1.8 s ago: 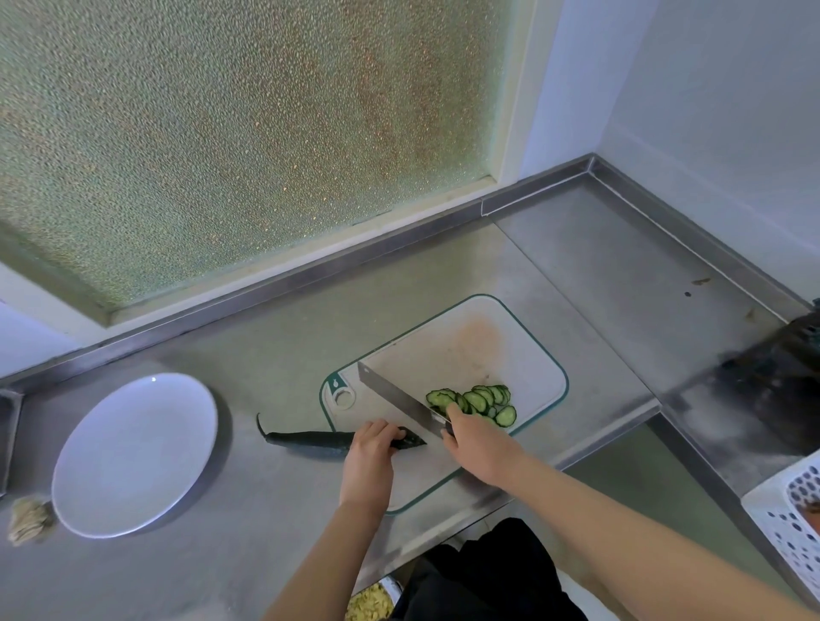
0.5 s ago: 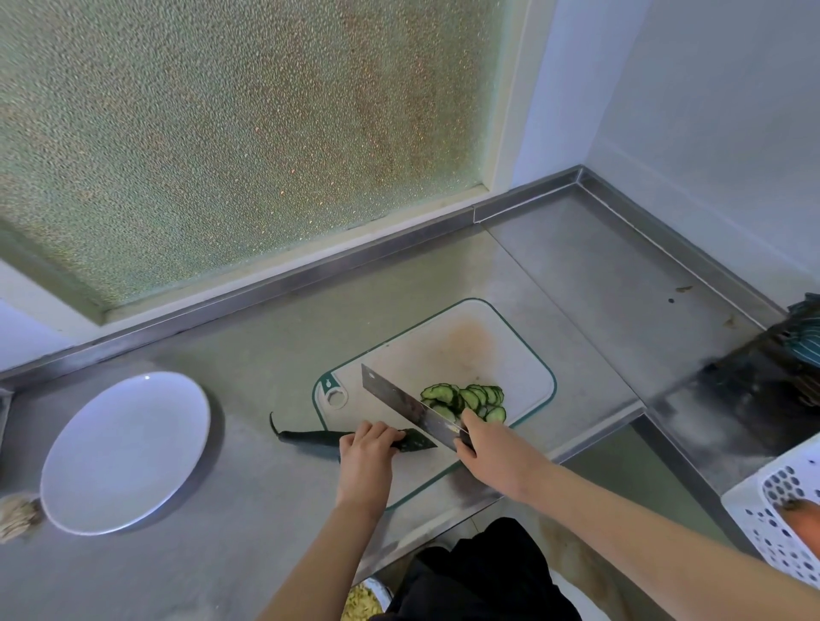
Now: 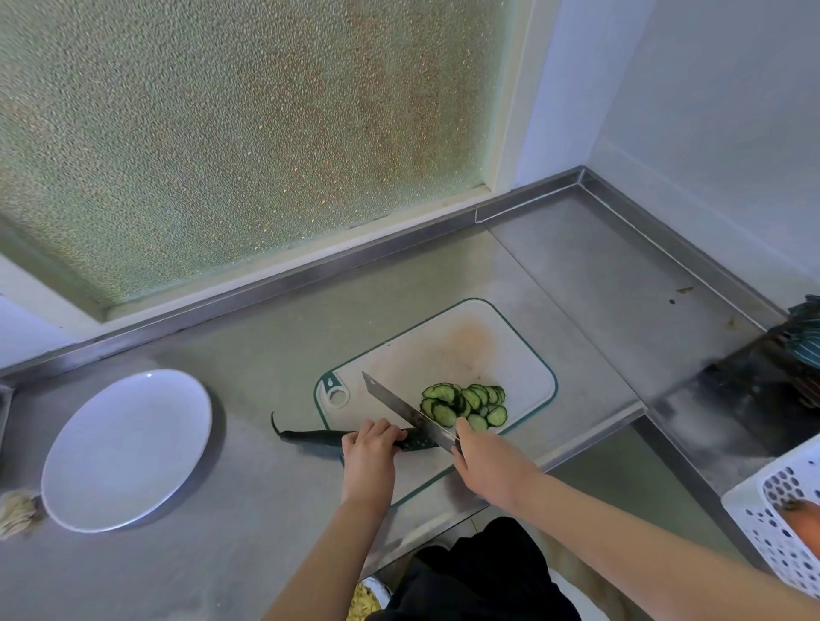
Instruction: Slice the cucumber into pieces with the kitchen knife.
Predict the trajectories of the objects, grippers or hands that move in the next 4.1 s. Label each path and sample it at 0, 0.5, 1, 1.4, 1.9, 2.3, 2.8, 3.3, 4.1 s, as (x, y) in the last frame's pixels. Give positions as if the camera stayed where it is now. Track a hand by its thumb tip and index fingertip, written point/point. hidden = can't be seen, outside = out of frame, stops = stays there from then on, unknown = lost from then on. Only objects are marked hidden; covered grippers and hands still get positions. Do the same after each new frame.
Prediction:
kitchen knife: (415, 416) (400, 412) (399, 410) (413, 399) (410, 411) (413, 415) (400, 415) (398, 411) (407, 409)
right hand: (451, 441)/(459, 444) (436, 439)/(441, 439) (438, 435)/(445, 435) (449, 426)/(458, 428) (447, 439)/(458, 441) (449, 441)/(459, 444) (436, 441)/(440, 439) (434, 436)/(442, 438) (444, 437)/(455, 438)

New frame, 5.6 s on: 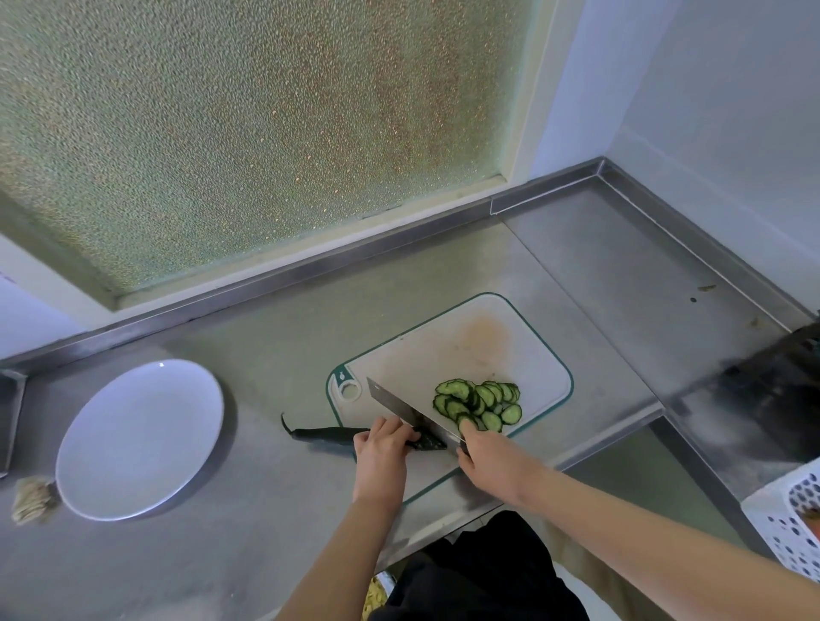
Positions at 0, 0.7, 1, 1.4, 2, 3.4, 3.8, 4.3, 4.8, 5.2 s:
right hand: (456, 445)/(465, 447) (456, 430)/(466, 432) (458, 440)/(469, 445) (459, 445)/(467, 447) (458, 443)/(469, 443) (454, 447)/(462, 448) (458, 436)/(468, 440) (459, 444)/(468, 445) (445, 441)/(448, 440) (459, 455)/(463, 453)

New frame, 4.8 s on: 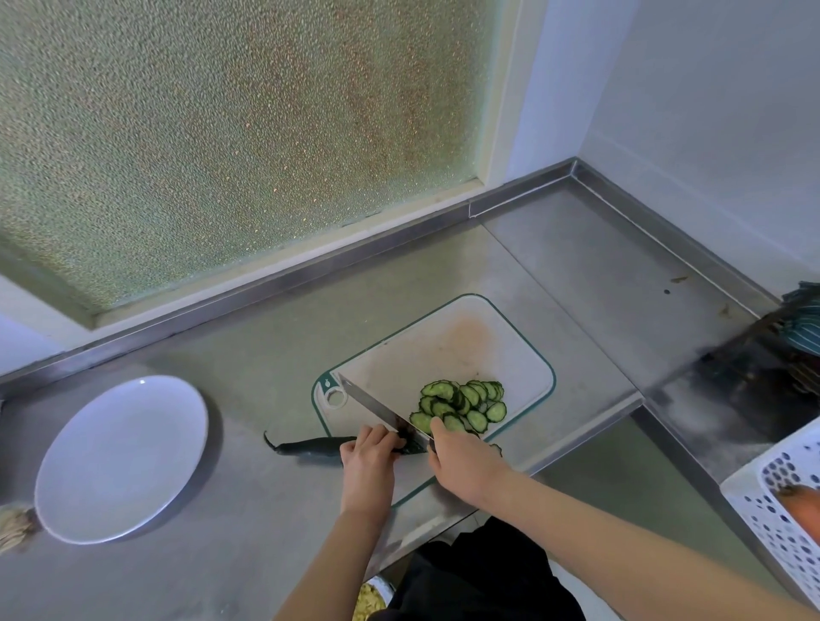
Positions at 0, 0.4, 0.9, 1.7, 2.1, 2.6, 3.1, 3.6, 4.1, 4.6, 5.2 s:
kitchen knife: (391, 417) (407, 428) (394, 416) (400, 412) (400, 421) (385, 423) (400, 429) (388, 421) (403, 406) (400, 415) (398, 426)
left hand: (394, 469)/(401, 453) (393, 465)/(403, 448) (394, 467)/(402, 449) (392, 450)/(398, 433) (390, 466)/(395, 453) (391, 475)/(394, 460) (392, 477)/(396, 462) (391, 471)/(395, 456) (395, 464)/(401, 449) (392, 471)/(398, 449) (391, 473)/(401, 451)
right hand: (431, 442)/(434, 441) (446, 455)/(450, 453) (431, 443)/(437, 442) (438, 435)/(447, 435) (443, 442)/(452, 443) (436, 444)/(433, 441) (446, 454)/(446, 447) (431, 443)/(434, 441) (440, 432)/(450, 433) (444, 440)/(455, 438) (445, 448)/(447, 444)

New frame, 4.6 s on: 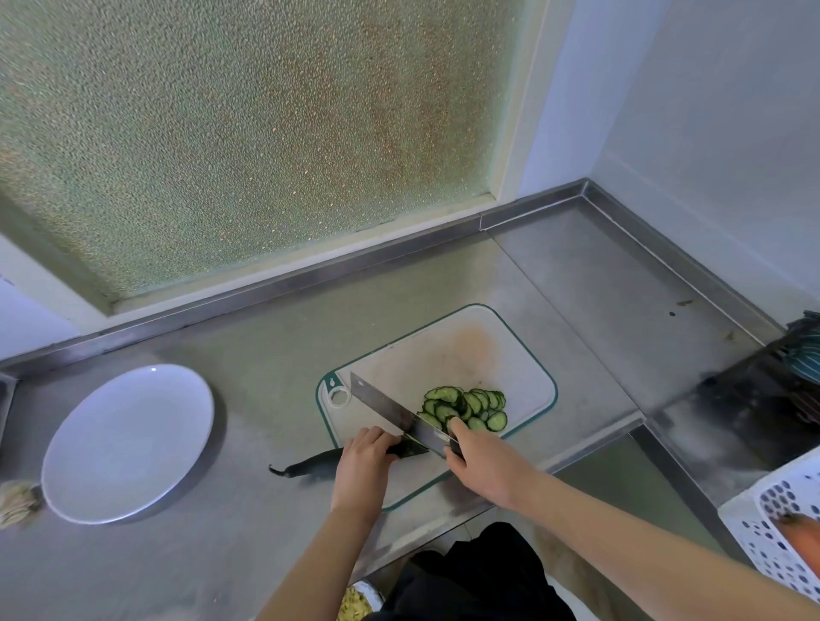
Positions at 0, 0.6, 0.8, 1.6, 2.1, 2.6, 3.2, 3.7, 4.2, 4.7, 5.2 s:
kitchen knife: (402, 417) (400, 428) (394, 429) (394, 430) (405, 409) (397, 427) (394, 432) (404, 436) (391, 429) (405, 404) (403, 422)
right hand: (444, 445)/(454, 443) (445, 452)/(446, 449) (440, 452)/(436, 443) (439, 454)/(437, 446) (439, 437)/(447, 438) (442, 453)/(450, 451) (445, 457)/(441, 453) (458, 466)/(451, 463) (436, 456)/(434, 450) (439, 431)/(448, 433) (445, 451)/(453, 449)

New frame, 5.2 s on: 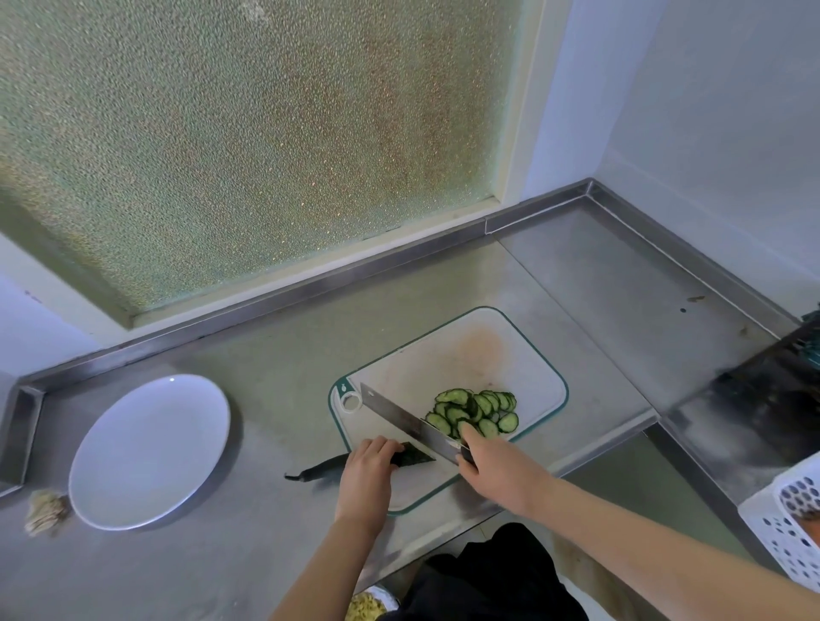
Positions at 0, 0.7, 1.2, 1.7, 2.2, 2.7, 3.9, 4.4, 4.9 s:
kitchen knife: (414, 425) (409, 436) (400, 436) (417, 416) (404, 426) (406, 433) (406, 418) (405, 425) (404, 434)
right hand: (457, 452)/(464, 450) (454, 462)/(458, 463) (444, 458)/(442, 449) (449, 442)/(457, 444) (444, 454)/(454, 454) (448, 459)/(456, 459) (442, 444)/(448, 444) (445, 454)/(457, 456) (447, 460)/(456, 461)

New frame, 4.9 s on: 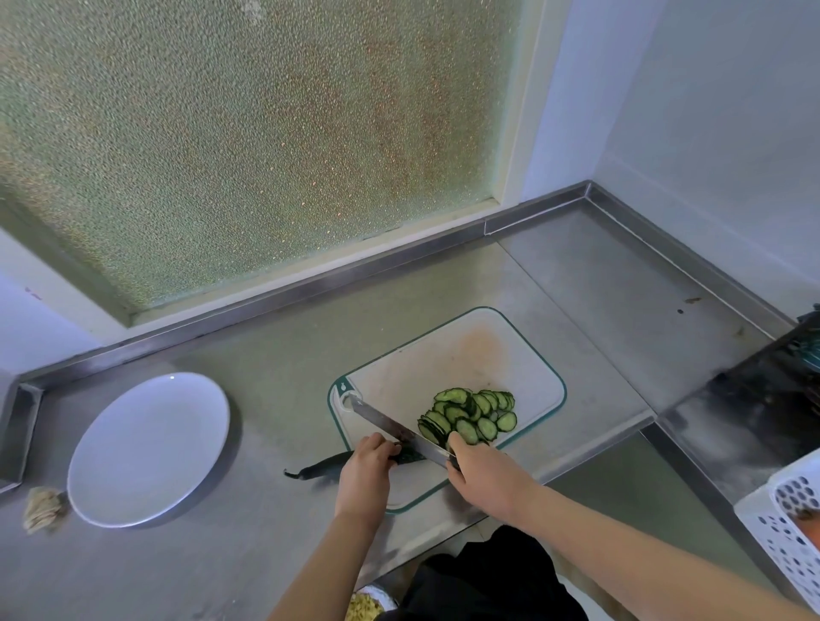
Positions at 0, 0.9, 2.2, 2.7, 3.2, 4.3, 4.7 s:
kitchen knife: (404, 433) (388, 428) (398, 433) (386, 430) (390, 428) (401, 435) (391, 433)
right hand: (446, 458)/(455, 460) (428, 451)/(435, 451) (438, 456)/(441, 450) (428, 456)/(431, 455) (431, 453)/(440, 452) (442, 461)/(450, 461) (433, 459)/(435, 451)

